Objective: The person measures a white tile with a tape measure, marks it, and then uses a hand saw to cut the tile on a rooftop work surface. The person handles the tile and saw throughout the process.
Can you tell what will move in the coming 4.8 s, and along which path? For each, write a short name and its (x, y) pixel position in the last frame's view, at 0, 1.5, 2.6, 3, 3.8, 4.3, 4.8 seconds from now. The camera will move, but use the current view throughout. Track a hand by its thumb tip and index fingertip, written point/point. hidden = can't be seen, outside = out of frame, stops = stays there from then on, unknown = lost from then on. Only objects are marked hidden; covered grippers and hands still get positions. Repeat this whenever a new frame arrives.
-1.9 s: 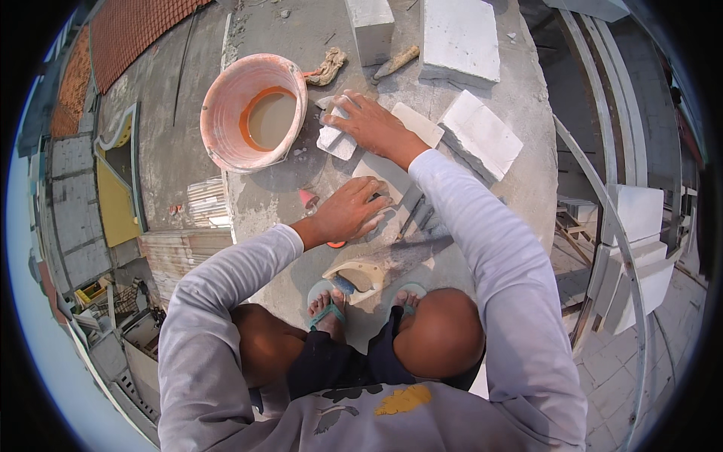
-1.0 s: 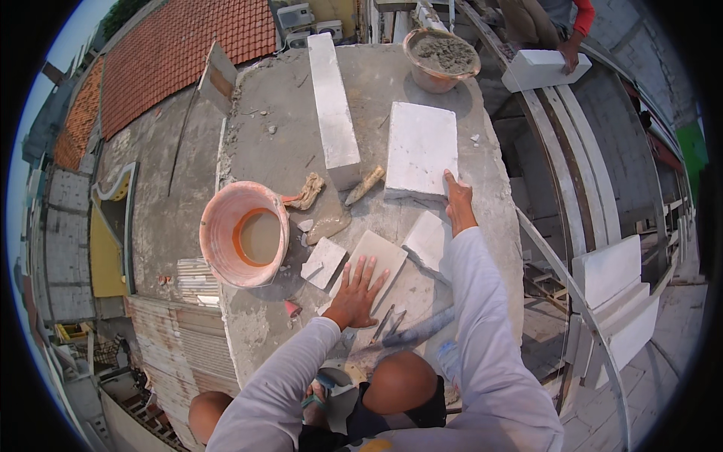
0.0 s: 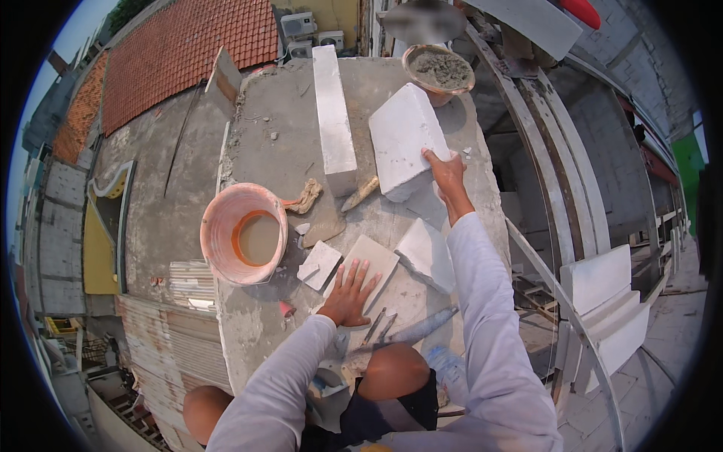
large white rectangular block: (408, 141) (380, 271) (378, 278) stops
orange and black tape measure: (309, 345) (309, 345) (306, 350) (303, 362) (302, 323) stops
left hand: (368, 322)/(379, 274) (315, 310)/(307, 290) (285, 351)/(300, 331) (284, 360)/(299, 342) (313, 308)/(309, 314) (316, 304)/(317, 311) (317, 305)/(319, 310)
right hand: (425, 150)/(440, 151) (414, 221)/(428, 209) (345, 277)/(350, 262) (337, 301)/(342, 288) (358, 288)/(364, 288) (393, 267)/(398, 263) (414, 262)/(419, 256)

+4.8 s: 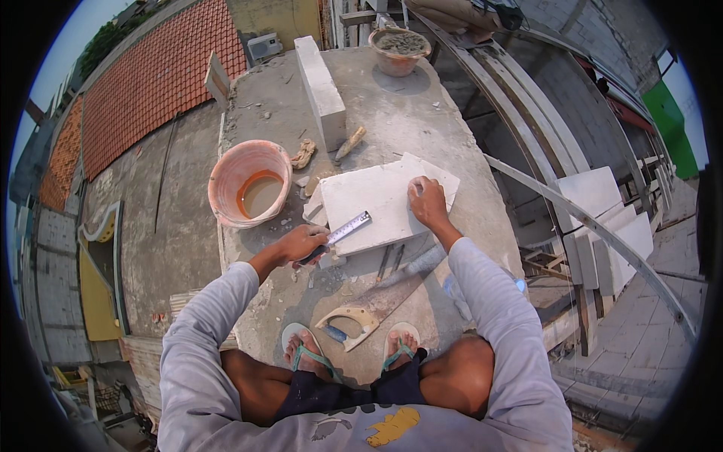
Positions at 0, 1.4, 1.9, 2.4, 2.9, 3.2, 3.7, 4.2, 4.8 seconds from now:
right hand: (409, 187)/(413, 184) (416, 188)/(418, 185) (418, 188)/(420, 185) (419, 188)/(420, 185) (418, 185)/(421, 181) (405, 133)/(412, 125) (376, 94)/(383, 86) (383, 90)/(390, 79) (371, 80)/(392, 52)

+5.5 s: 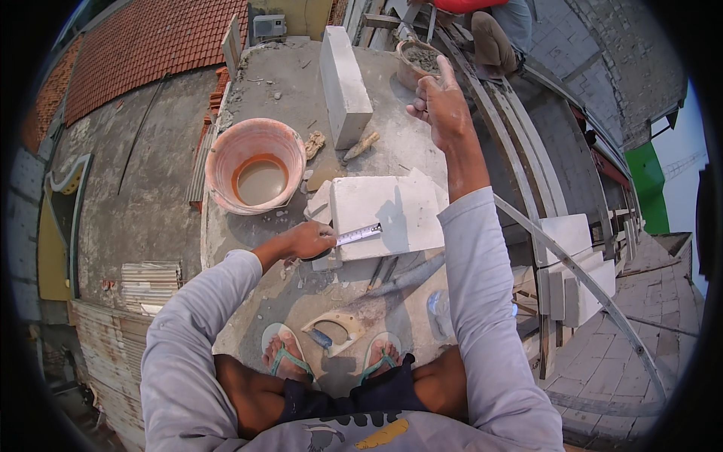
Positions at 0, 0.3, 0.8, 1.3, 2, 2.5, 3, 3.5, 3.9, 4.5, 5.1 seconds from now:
right hand: (421, 85)/(439, 63) (431, 104)/(426, 86) (463, 134)/(451, 133) (475, 143)/(465, 141) (472, 144)/(463, 142) (469, 147)/(460, 146) (450, 156)/(441, 156) stops

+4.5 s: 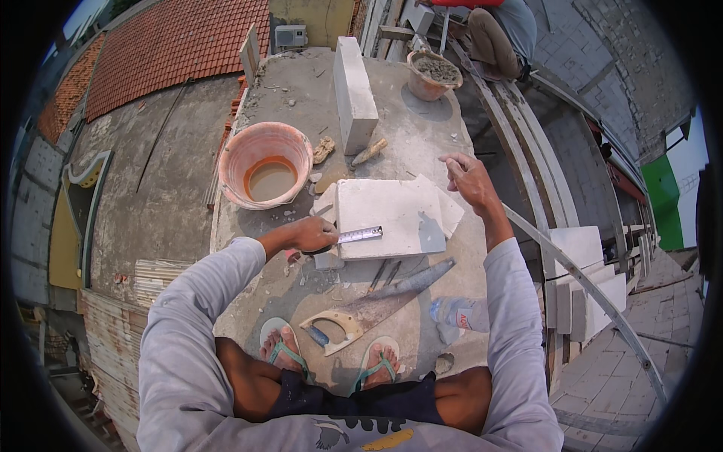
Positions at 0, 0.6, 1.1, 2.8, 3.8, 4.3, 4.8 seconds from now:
orange and black tape measure: (322, 246) (322, 246) (322, 245) (320, 237) (327, 221) (326, 214) (316, 219)
left hand: (337, 240)/(325, 247) (338, 239)/(325, 247) (337, 240)/(325, 246) (331, 232)/(333, 234) (340, 216)/(338, 222) (346, 203)/(334, 209) (337, 213)/(321, 214)
right hand: (447, 162)/(441, 162) (447, 162)/(441, 162) (448, 162)/(442, 162) (406, 197)/(403, 184) (389, 226)/(382, 209) (412, 204)/(407, 194) (450, 203)/(448, 194)

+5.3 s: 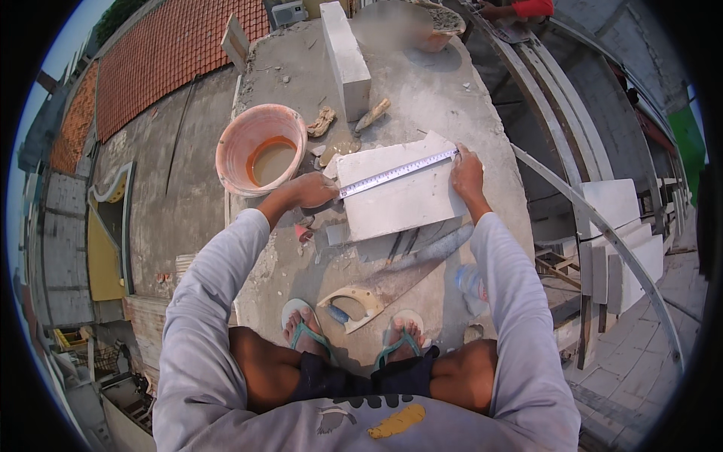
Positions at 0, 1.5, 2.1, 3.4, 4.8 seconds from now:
orange and black tape measure: (320, 203) (302, 210) (294, 221) (295, 219) (313, 205)
left hand: (335, 194)/(329, 198) (322, 197)/(321, 205) (331, 189)/(324, 205) (330, 178)/(324, 190) (334, 166)/(327, 176)
right hand: (456, 157)/(457, 142) (447, 157)/(449, 149) (438, 162)/(440, 153) (432, 164)/(434, 157) (420, 155)/(422, 149)

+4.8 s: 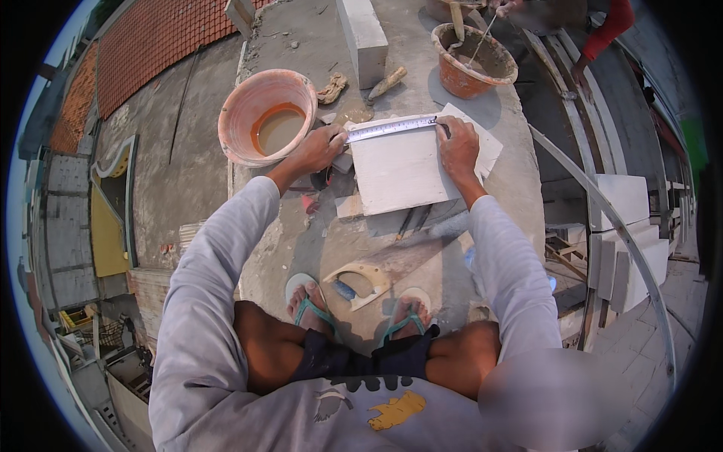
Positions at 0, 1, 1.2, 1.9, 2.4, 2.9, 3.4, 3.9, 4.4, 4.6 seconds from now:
orange and black tape measure: (322, 175) (318, 178) (319, 183) (334, 238) (335, 255) (334, 251) (335, 257) (330, 264) (332, 261) (336, 255)
left hand: (346, 135)/(337, 145) (345, 139)/(339, 149) (347, 145)/(342, 153) (361, 205)/(356, 216) (349, 252)/(346, 229) (347, 257)/(325, 236) (345, 260)/(334, 241) (337, 268)/(334, 251) (342, 266)/(337, 246) (346, 261)/(340, 237)
right hand: (437, 127)/(439, 121) (437, 129)/(439, 123) (439, 135)/(441, 129) (455, 191)/(456, 184) (440, 198)/(439, 190) (394, 198)/(388, 189) (395, 171)/(394, 162) (410, 159)/(409, 151) (429, 156)/(428, 145) (398, 203)/(394, 195)

